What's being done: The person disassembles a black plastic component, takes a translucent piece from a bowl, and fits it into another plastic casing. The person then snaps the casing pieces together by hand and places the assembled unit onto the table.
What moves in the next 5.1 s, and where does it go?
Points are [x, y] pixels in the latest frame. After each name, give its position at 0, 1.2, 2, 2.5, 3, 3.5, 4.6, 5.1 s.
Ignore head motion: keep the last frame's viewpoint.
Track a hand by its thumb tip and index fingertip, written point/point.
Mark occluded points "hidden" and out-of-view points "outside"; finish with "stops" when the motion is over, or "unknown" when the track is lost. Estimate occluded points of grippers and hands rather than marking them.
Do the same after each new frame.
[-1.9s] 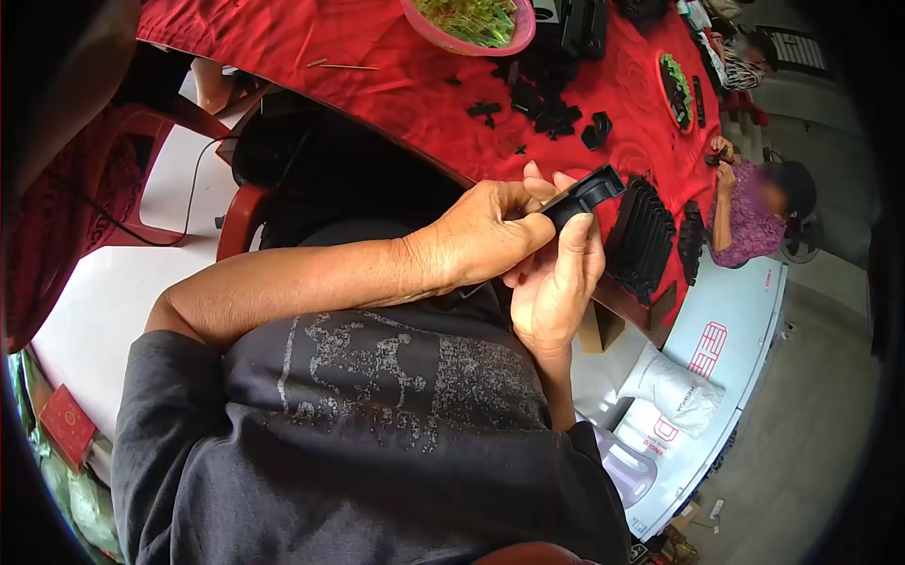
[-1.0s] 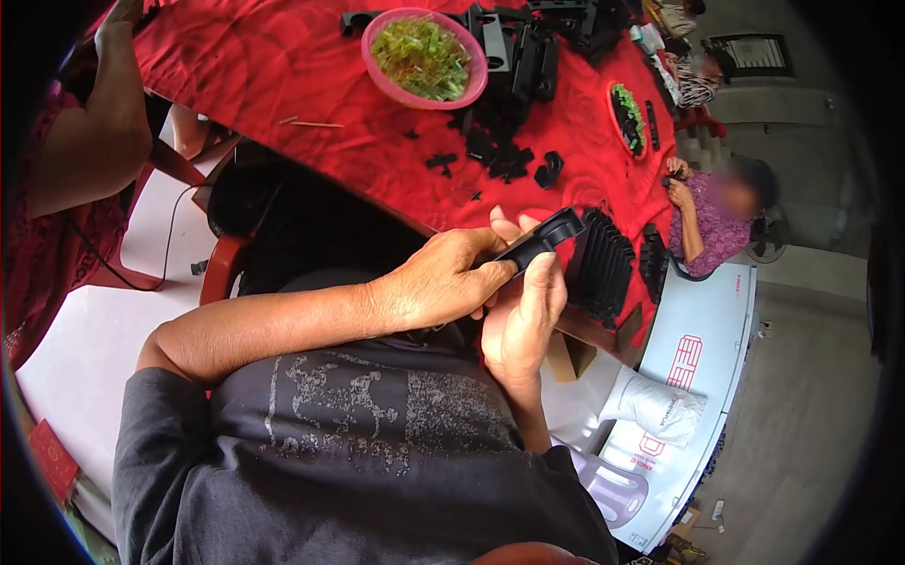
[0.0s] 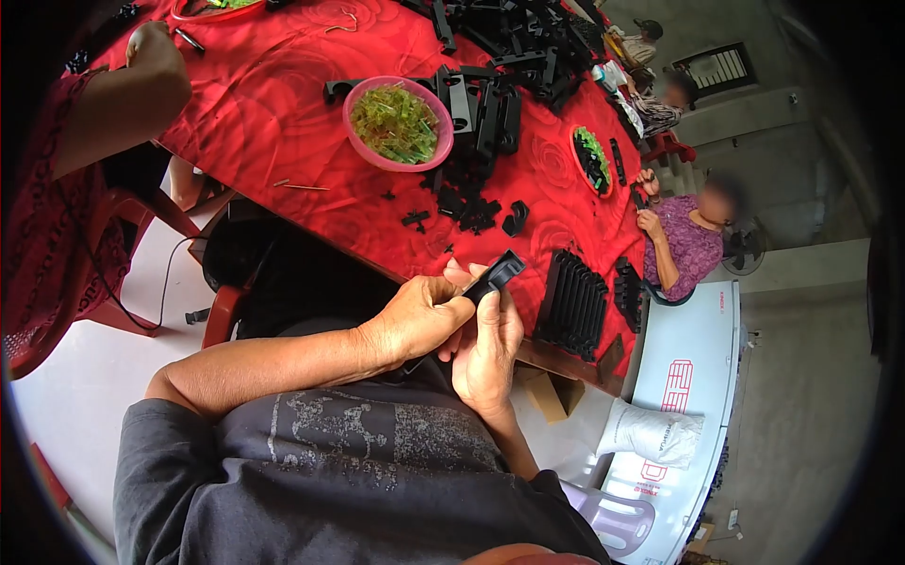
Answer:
black plastic casing: [479, 287] [473, 298] [477, 300] [472, 305] [468, 315] [469, 322] [459, 322] [465, 260]
left hand: [464, 306]/[468, 325] [454, 316]/[464, 327] [468, 313]/[464, 328] [463, 319]/[461, 325] [457, 329]/[459, 328] [449, 341]/[458, 327] [438, 314]/[457, 293] [446, 275]/[429, 255]
right hand: [496, 291]/[476, 267] [494, 296]/[474, 275] [502, 295]/[479, 274] [503, 299]/[479, 277] [504, 300]/[479, 277] [508, 303]/[491, 280] [451, 330]/[446, 321] [459, 276]/[452, 290]

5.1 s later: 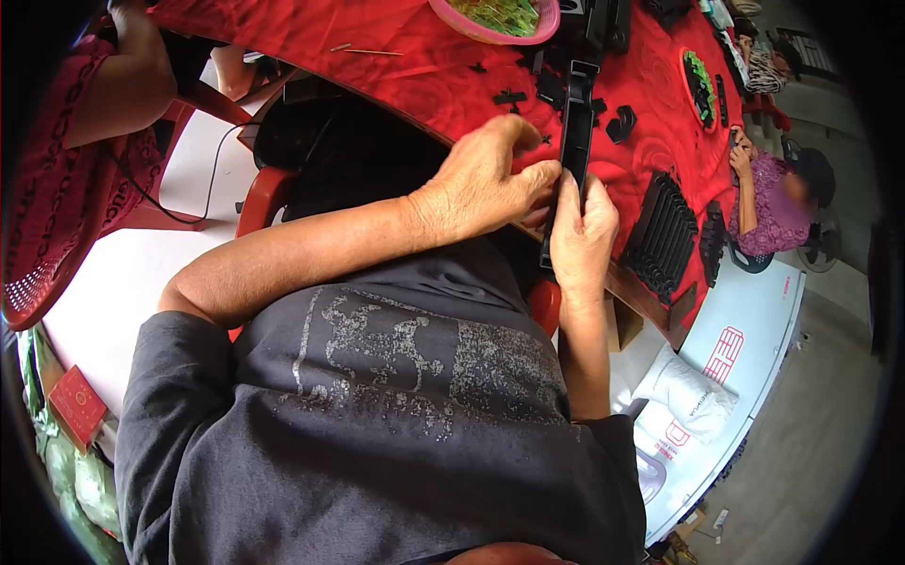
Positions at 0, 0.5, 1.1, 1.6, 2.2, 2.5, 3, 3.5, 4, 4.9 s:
black plastic casing: [573, 153] [560, 135] [563, 166] [581, 189] [590, 198] [600, 206] [608, 212] [616, 216] [627, 217] [623, 243]
left hand: [548, 166]/[528, 139] [549, 157]/[538, 161] [549, 174]/[541, 168] [560, 201]/[546, 199] [563, 209]/[551, 231] [575, 215]/[557, 241] [581, 221]/[565, 253] [589, 227]/[550, 277] [601, 230]/[552, 286] [586, 250]/[547, 298]
right hand: [563, 171]/[551, 186] [542, 164]/[591, 143] [609, 172]/[616, 145] [641, 166]/[631, 130] [666, 192]/[624, 153] [671, 207]/[629, 164] [672, 215]/[626, 163] [668, 226]/[617, 177] [674, 238]/[620, 181] [646, 273]/[628, 193]

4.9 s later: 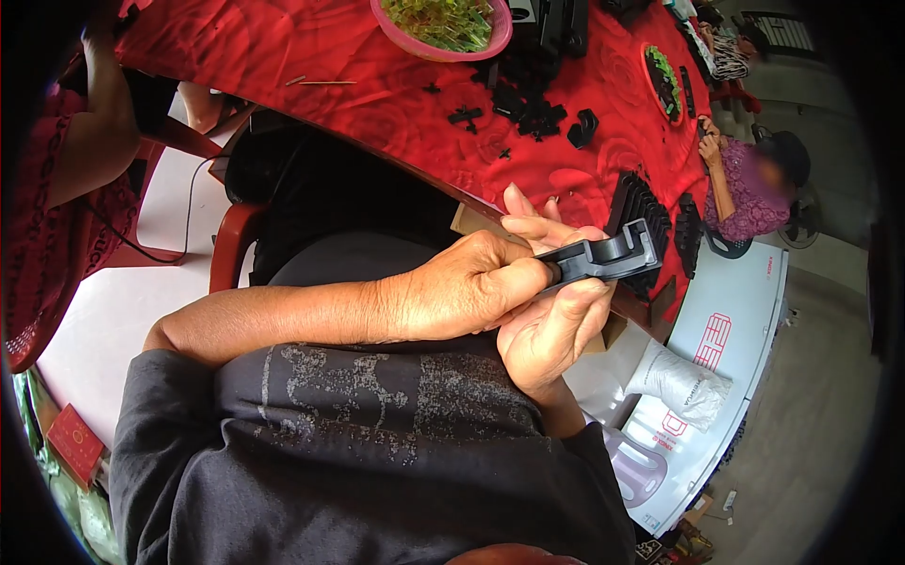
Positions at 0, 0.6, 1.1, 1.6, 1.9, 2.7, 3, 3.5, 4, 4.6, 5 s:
black plastic casing: [577, 261] [570, 239] [551, 256] [555, 254] [554, 255] [556, 249] [561, 253] [571, 253] [567, 251] [562, 252] [559, 251]
left hand: [542, 270]/[507, 320] [542, 245]/[501, 303] [513, 278]/[511, 287] [521, 276]/[513, 285] [512, 278]/[508, 271] [520, 263]/[504, 285] [531, 263]/[525, 280] [553, 262]/[530, 298] [545, 258]/[509, 310] [528, 261]/[559, 225] [530, 265]/[567, 272]
right hand: [599, 292]/[579, 211] [604, 255]/[584, 187] [619, 262]/[601, 190] [661, 260]/[604, 193] [661, 250]/[609, 194] [651, 239]/[606, 193] [646, 238]/[597, 196] [644, 242]/[598, 196] [627, 242]/[577, 198] [622, 245]/[555, 200] [612, 240]/[549, 206]

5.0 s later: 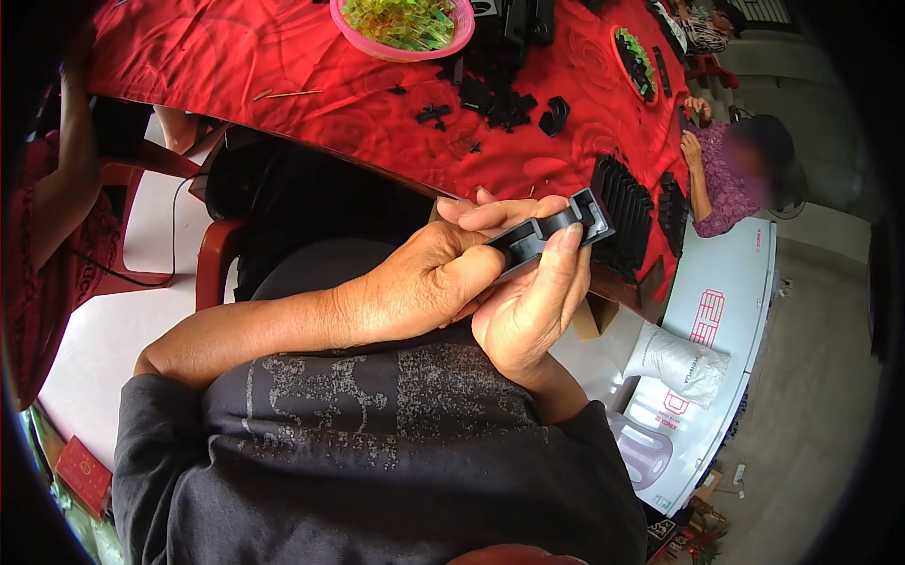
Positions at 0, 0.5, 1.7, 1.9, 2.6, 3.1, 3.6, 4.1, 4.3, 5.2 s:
black plastic casing: [529, 240] [536, 245] [528, 257] [530, 256] [532, 254] [538, 254] [545, 252] [546, 251] [546, 251] [540, 246]
left hand: [500, 257]/[541, 261] [502, 258]/[488, 278] [482, 277]/[479, 283] [483, 276]/[484, 278] [496, 272]/[487, 286] [506, 267]/[494, 294] [517, 265]/[504, 291] [522, 263]/[509, 281] [523, 261]/[507, 281] [492, 264]/[465, 301]
right hand: [581, 225]/[514, 197] [612, 224]/[560, 182] [619, 230]/[574, 194] [620, 230]/[573, 191] [615, 234]/[568, 187] [619, 235]/[569, 190] [621, 237]/[564, 197] [621, 237]/[558, 195] [617, 239]/[556, 195] [603, 236]/[524, 198]

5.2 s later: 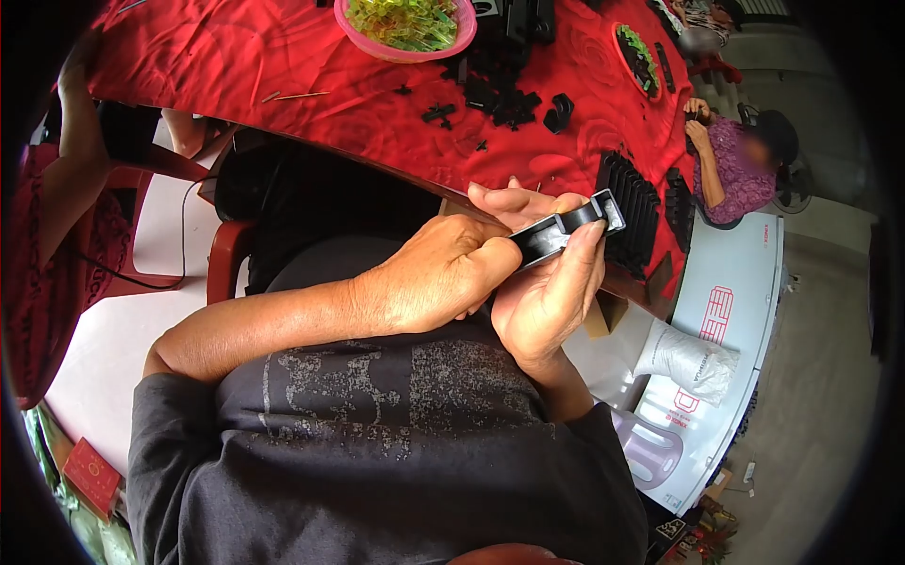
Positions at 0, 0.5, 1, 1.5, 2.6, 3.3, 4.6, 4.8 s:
black plastic casing: [546, 237] [544, 234] [542, 229] [540, 228] [522, 245] [520, 240] [534, 212] [539, 216]
left hand: [499, 257]/[473, 294] [499, 253]/[493, 292] [510, 244]/[504, 282] [494, 250]/[492, 291] [476, 276]/[480, 272] [475, 264]/[476, 253] [487, 240]/[487, 231] [502, 252]/[498, 231]
right hand: [607, 226]/[529, 191] [600, 224]/[526, 191] [602, 218]/[525, 188] [589, 218]/[538, 182] [611, 214]/[568, 181] [618, 210]/[565, 188] [551, 212]/[527, 185] [559, 217]/[542, 190]

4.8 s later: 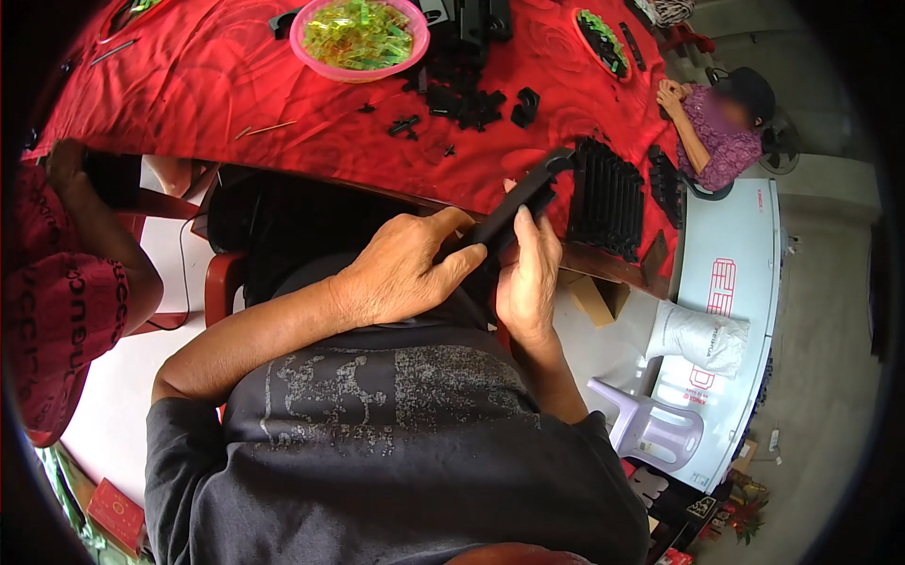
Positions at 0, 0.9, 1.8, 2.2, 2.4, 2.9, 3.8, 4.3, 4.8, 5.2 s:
black plastic casing: [506, 212] [659, 187] hidden hidden hidden hidden hidden hidden hidden hidden
black plastic casing: hidden hidden [496, 4] [496, 4] [497, 1] [514, 51] [499, 141] [488, 145] [471, 146] [472, 145]
left hand: [472, 251]/[469, 231] [461, 276]/[456, 264] [453, 277]/[447, 267] [444, 273]/[438, 264] [442, 272]/[438, 264] [447, 271]/[441, 263] [369, 47]/[364, 45] [359, 53]/[365, 48] [360, 53]/[366, 49] [365, 43]/[376, 32]
right hand: [526, 210]/[509, 186] [653, 205]/[655, 208] [571, 70]/[572, 64] [490, 18]/[504, 11] [495, 23]/[504, 16] [516, 80]/[519, 55] [495, 200]/[499, 147] [500, 207]/[488, 146] [484, 180]/[472, 147] [475, 179]/[473, 146]

